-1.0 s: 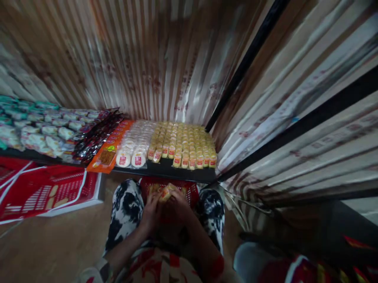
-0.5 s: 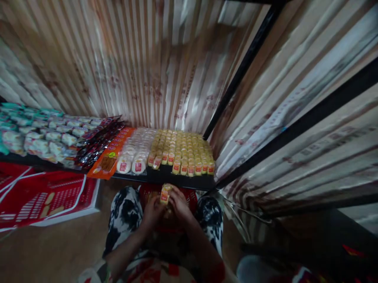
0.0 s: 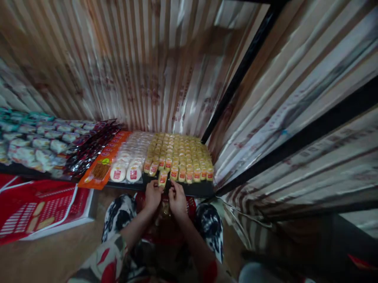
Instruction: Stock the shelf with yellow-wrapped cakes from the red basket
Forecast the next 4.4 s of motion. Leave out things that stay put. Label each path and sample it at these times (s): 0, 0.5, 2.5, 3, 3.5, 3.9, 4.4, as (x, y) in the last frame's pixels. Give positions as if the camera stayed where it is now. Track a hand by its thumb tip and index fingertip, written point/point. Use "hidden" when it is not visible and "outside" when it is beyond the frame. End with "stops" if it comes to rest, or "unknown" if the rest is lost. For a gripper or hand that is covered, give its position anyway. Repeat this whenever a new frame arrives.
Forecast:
yellow-wrapped cake: (162, 179) (167, 170) stops
left hand: (161, 187)/(160, 184) (166, 176)/(163, 172) unknown
right hand: (172, 190)/(170, 181) (175, 183)/(172, 175) (164, 212)/(163, 211) unknown

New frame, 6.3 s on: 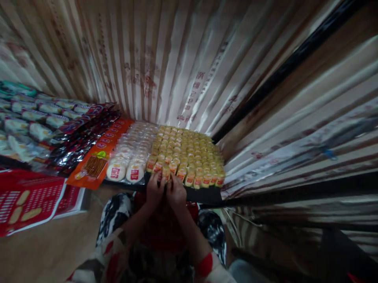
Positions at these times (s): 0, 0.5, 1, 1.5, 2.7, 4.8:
left hand: (163, 177)/(163, 172) (164, 179)/(163, 172) (164, 174)/(161, 167) (164, 169)/(164, 166) (156, 180)/(157, 172) unknown

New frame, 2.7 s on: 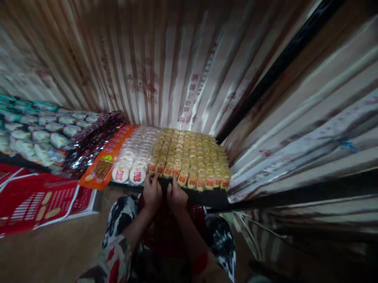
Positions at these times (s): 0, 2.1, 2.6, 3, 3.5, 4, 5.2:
yellow-wrapped cake: hidden hidden hidden hidden hidden (158, 204) (152, 171)

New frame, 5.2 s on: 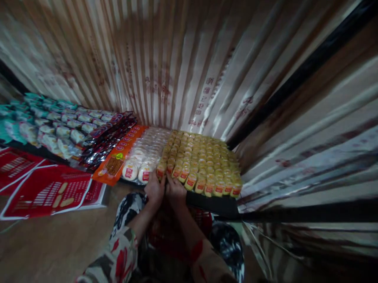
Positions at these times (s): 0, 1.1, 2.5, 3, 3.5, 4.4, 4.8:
yellow-wrapped cake: hidden hidden hidden hidden hidden (172, 221) (170, 203)

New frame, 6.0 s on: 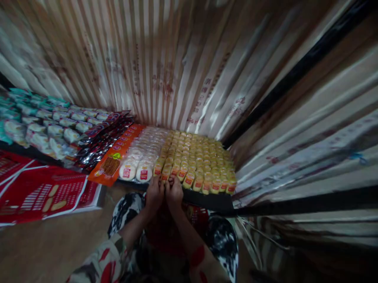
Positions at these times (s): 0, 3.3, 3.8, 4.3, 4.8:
yellow-wrapped cake: hidden hidden hidden (168, 218) (175, 198)

